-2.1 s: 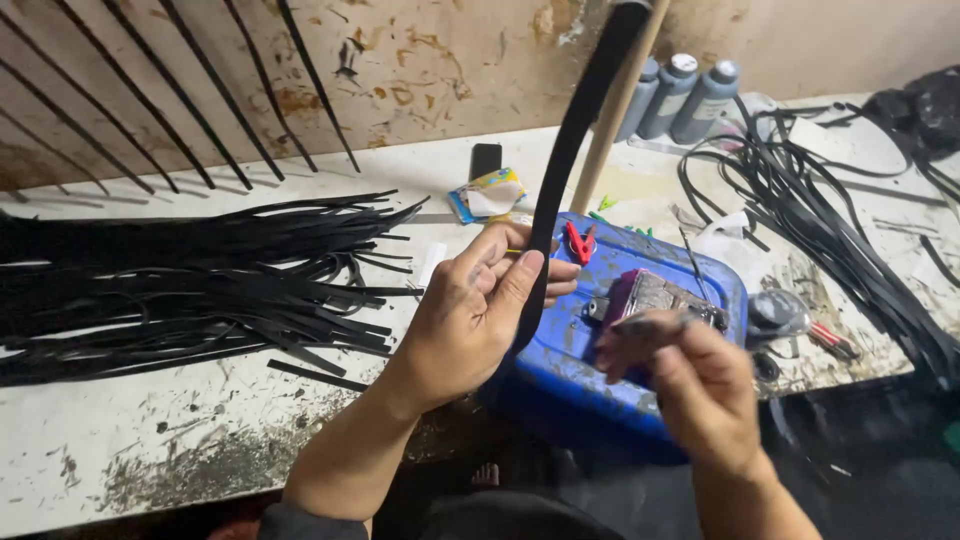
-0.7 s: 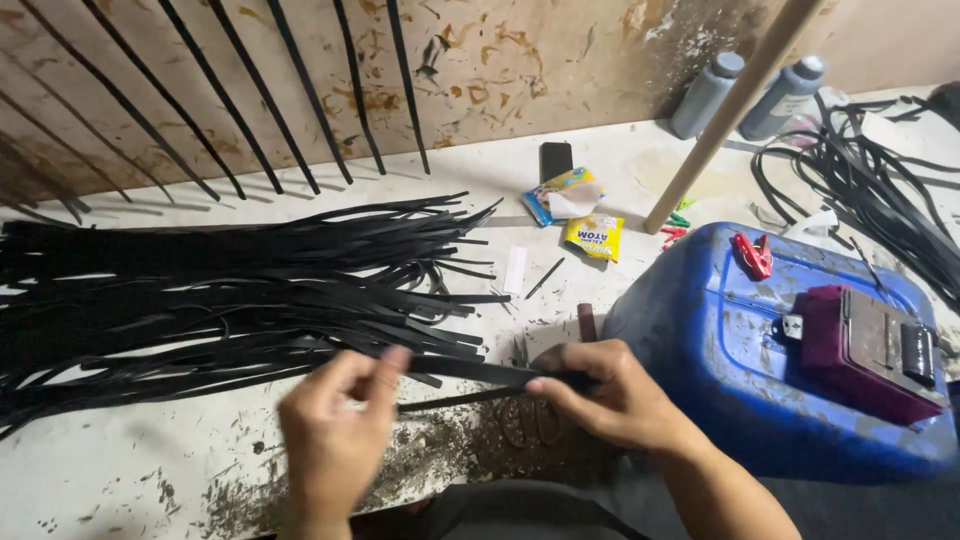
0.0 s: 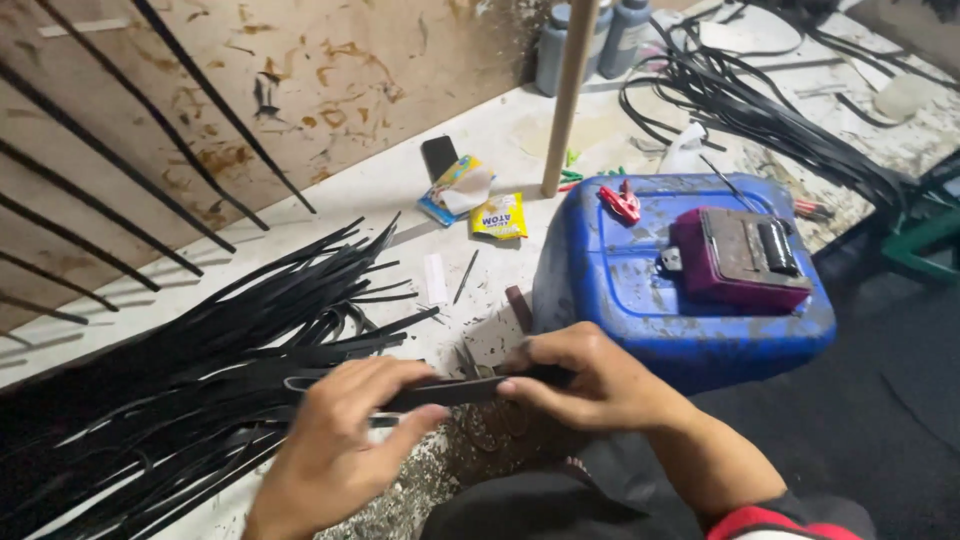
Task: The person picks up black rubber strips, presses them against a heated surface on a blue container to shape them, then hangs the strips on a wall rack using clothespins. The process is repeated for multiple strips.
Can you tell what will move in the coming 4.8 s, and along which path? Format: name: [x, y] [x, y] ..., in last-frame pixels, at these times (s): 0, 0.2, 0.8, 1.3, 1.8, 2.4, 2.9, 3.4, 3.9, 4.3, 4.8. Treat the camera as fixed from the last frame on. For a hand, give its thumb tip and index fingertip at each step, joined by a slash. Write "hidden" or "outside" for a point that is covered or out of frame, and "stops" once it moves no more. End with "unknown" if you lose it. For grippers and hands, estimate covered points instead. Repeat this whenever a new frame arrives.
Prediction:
black rubber strip: [450, 391] [467, 385] [596, 365] [750, 278] [775, 247] [797, 237] [821, 232] [835, 230] [843, 235] [840, 238] [849, 237]
thin black stick: [727, 183] [727, 183] [727, 183] [732, 182] [709, 187] [819, 219] [830, 228] [849, 230] [841, 246] [872, 229] [891, 227]
left hand: [443, 415]/[433, 379] [401, 382]/[397, 386] [561, 371]/[562, 363] [737, 299]/[736, 286] [770, 269]/[761, 256] [793, 257]/[788, 241] [817, 252]/[812, 238] [831, 250]/[825, 234] [838, 253]/[833, 235] [836, 259]/[829, 242] [844, 258]/[840, 241]
right hand: [501, 390]/[512, 387] [545, 380]/[561, 386] [657, 376]/[654, 360] [759, 181]/[766, 181] [730, 200]/[739, 202] [832, 232]/[827, 220] [832, 239]/[823, 227] [843, 246]/[840, 238] [838, 267]/[835, 255] [848, 248]/[855, 244] [857, 256]/[865, 245]

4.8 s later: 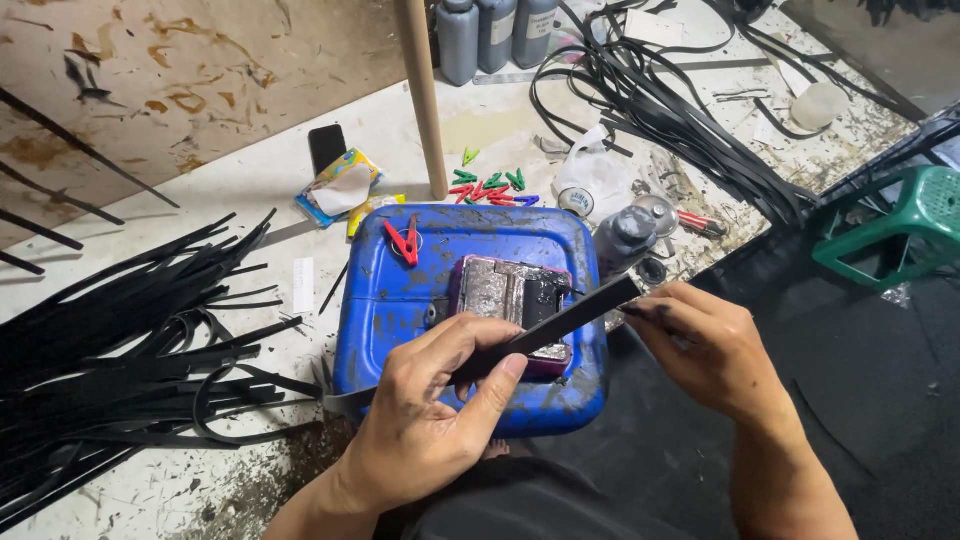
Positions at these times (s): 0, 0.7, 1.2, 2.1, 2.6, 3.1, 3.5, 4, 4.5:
black rubber strip: [531, 337] [532, 336] [525, 334] [473, 322] [497, 303] [530, 293] [423, 210] [423, 219] [406, 240]
thin black stick: [621, 310] [610, 317] [602, 321] [502, 214] [501, 224] stops
left hand: [518, 363]/[522, 341] [523, 357]/[526, 338] [512, 358]/[516, 335] [465, 340]/[471, 313] [468, 321]/[475, 306] [468, 293]/[482, 303] [538, 287]/[529, 302] [542, 297]/[528, 307] [546, 307]/[529, 322]
right hand: [626, 323]/[632, 314] [594, 323]/[594, 318] [616, 330]/[615, 319] [521, 239]/[534, 237] [540, 302]/[543, 291] [529, 307]/[550, 310] [568, 289]/[574, 305] [565, 285]/[560, 298] [578, 288]/[573, 308]

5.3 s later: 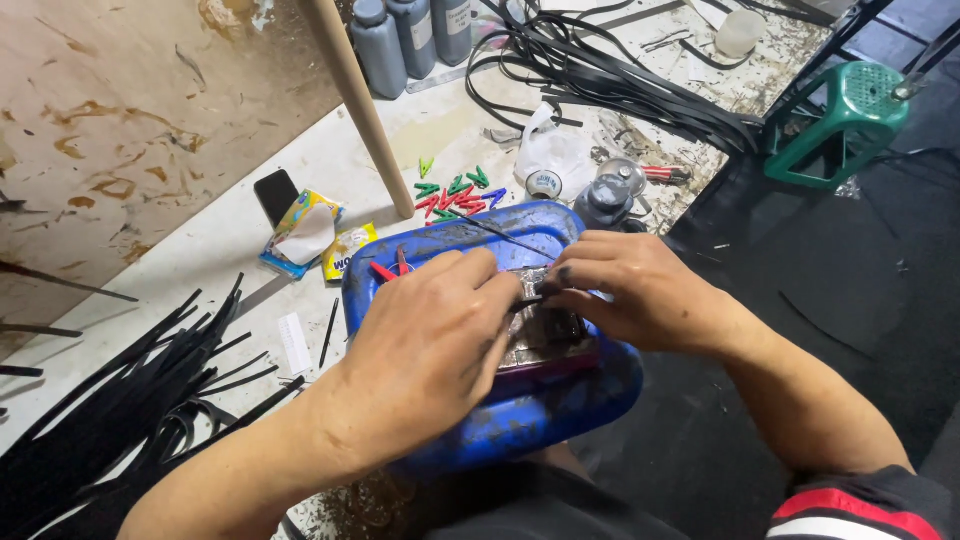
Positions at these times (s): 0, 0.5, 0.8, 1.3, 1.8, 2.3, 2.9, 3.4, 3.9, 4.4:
black rubber strip: [525, 303] [514, 310] [518, 310] [539, 304] [547, 301] [553, 303] [553, 304] [557, 306] [562, 304] [571, 302]
left hand: [506, 322]/[492, 321] [482, 332]/[502, 311] [483, 330]/[501, 314] [509, 316]/[522, 322] [531, 310]/[544, 317] stops
right hand: [548, 297]/[558, 291] [547, 301]/[562, 294] [551, 303]/[568, 298] [575, 293]/[588, 303] [561, 295]/[574, 306] [577, 296]/[583, 306] [573, 297]/[581, 307] [585, 299]/[593, 305] [596, 301]/[604, 300] [614, 301]/[625, 303]

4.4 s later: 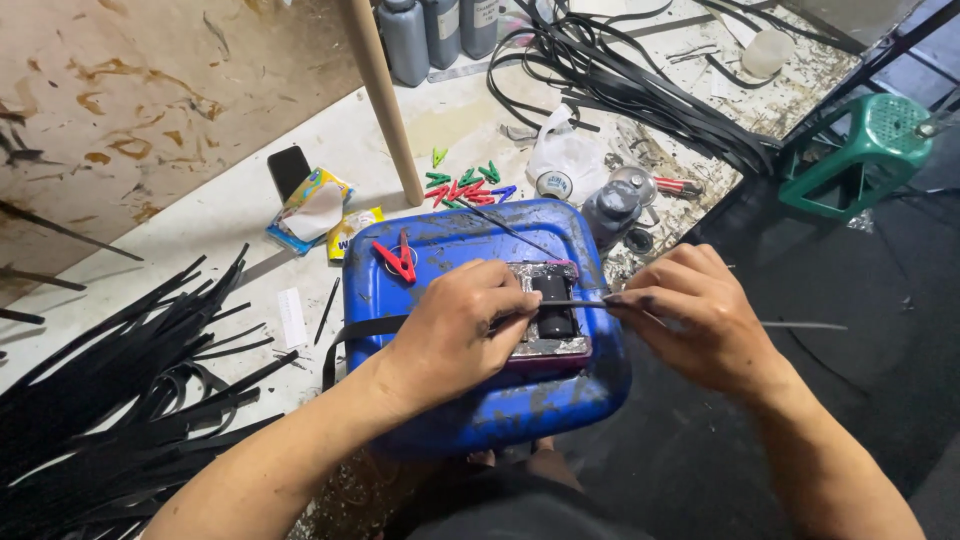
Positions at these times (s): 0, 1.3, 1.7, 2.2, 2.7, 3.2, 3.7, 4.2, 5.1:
right hand: [610, 307]/[620, 309] [627, 306]/[633, 310] [613, 307]/[620, 310] [618, 308]/[626, 313] [608, 309]/[618, 311] [588, 310]/[599, 310] [572, 310]/[582, 315] [574, 311]/[588, 319] [576, 313]/[590, 319]

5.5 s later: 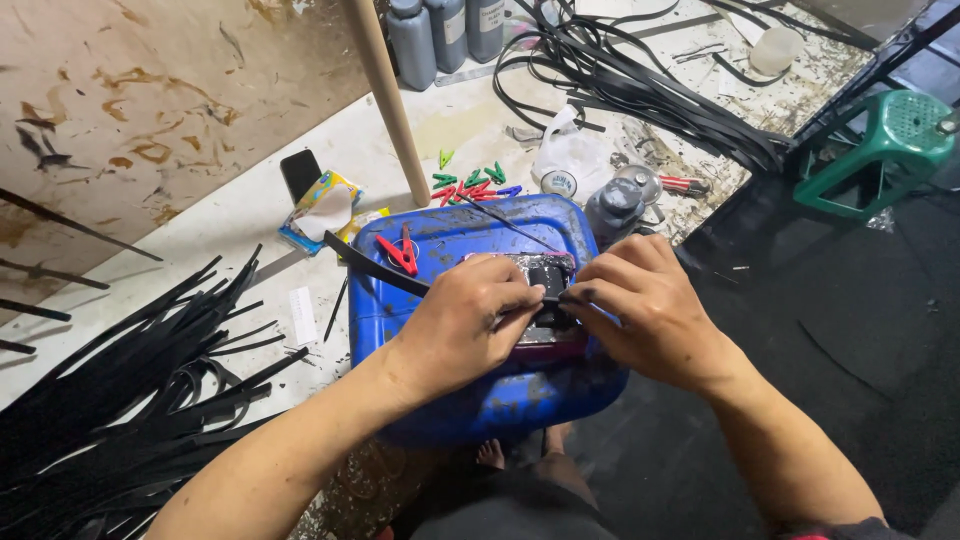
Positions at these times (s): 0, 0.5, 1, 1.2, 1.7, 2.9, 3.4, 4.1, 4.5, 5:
black rubber strip: [555, 299] [555, 303] [562, 304] [568, 304] [566, 305] [562, 305] [566, 307] [605, 304] [613, 299] [616, 293]
left hand: [538, 304]/[541, 309] [534, 307]/[539, 310] [536, 307]/[540, 310] [531, 304]/[536, 310] [536, 308]/[541, 311] [532, 311]/[538, 309] [527, 305]/[539, 312] [561, 296]/[555, 309] [549, 312]/[558, 306] [574, 294]/[594, 294]
right hand: [566, 298]/[574, 302] [571, 301]/[581, 305] [585, 302]/[595, 306] [603, 304]/[609, 304] [589, 309]/[596, 308] [586, 305]/[594, 308] [588, 304]/[593, 309] [635, 308]/[639, 307] [630, 305]/[676, 307] [629, 299]/[677, 301]

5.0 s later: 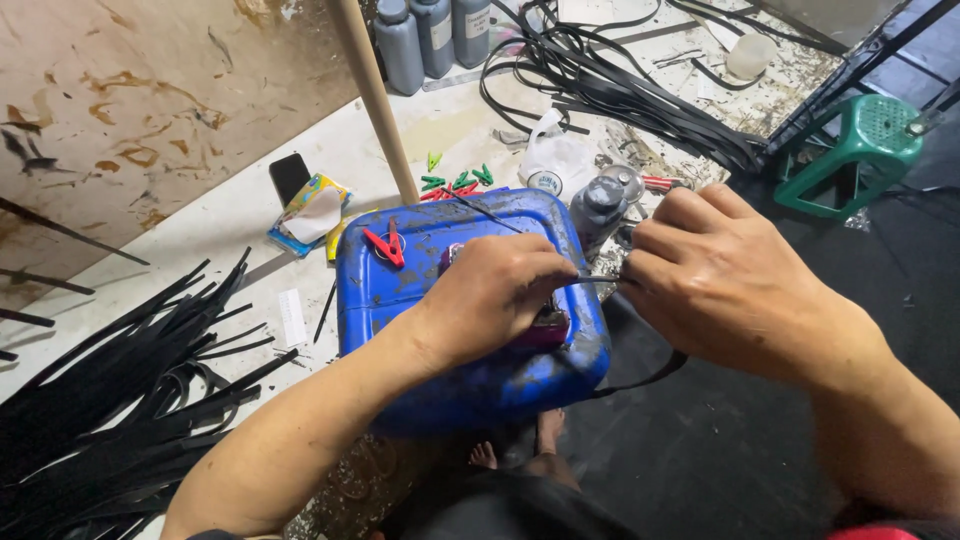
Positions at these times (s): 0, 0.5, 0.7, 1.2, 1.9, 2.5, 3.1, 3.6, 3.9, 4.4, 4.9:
black rubber strip: [600, 279] [640, 367] [638, 368] [642, 376] [643, 382] [628, 526] outside outside outside outside outside
left hand: [559, 282]/[579, 281] [557, 277]/[563, 271] [558, 276]/[560, 269] [566, 283]/[569, 276] [672, 448]/[647, 433] outside outside outside outside outside outside
right hand: [612, 284]/[657, 285] [617, 259]/[635, 278] [607, 260]/[633, 284] [624, 281]/[642, 295] [681, 414]/[688, 410] outside/[670, 539] outside outside outside outside outside

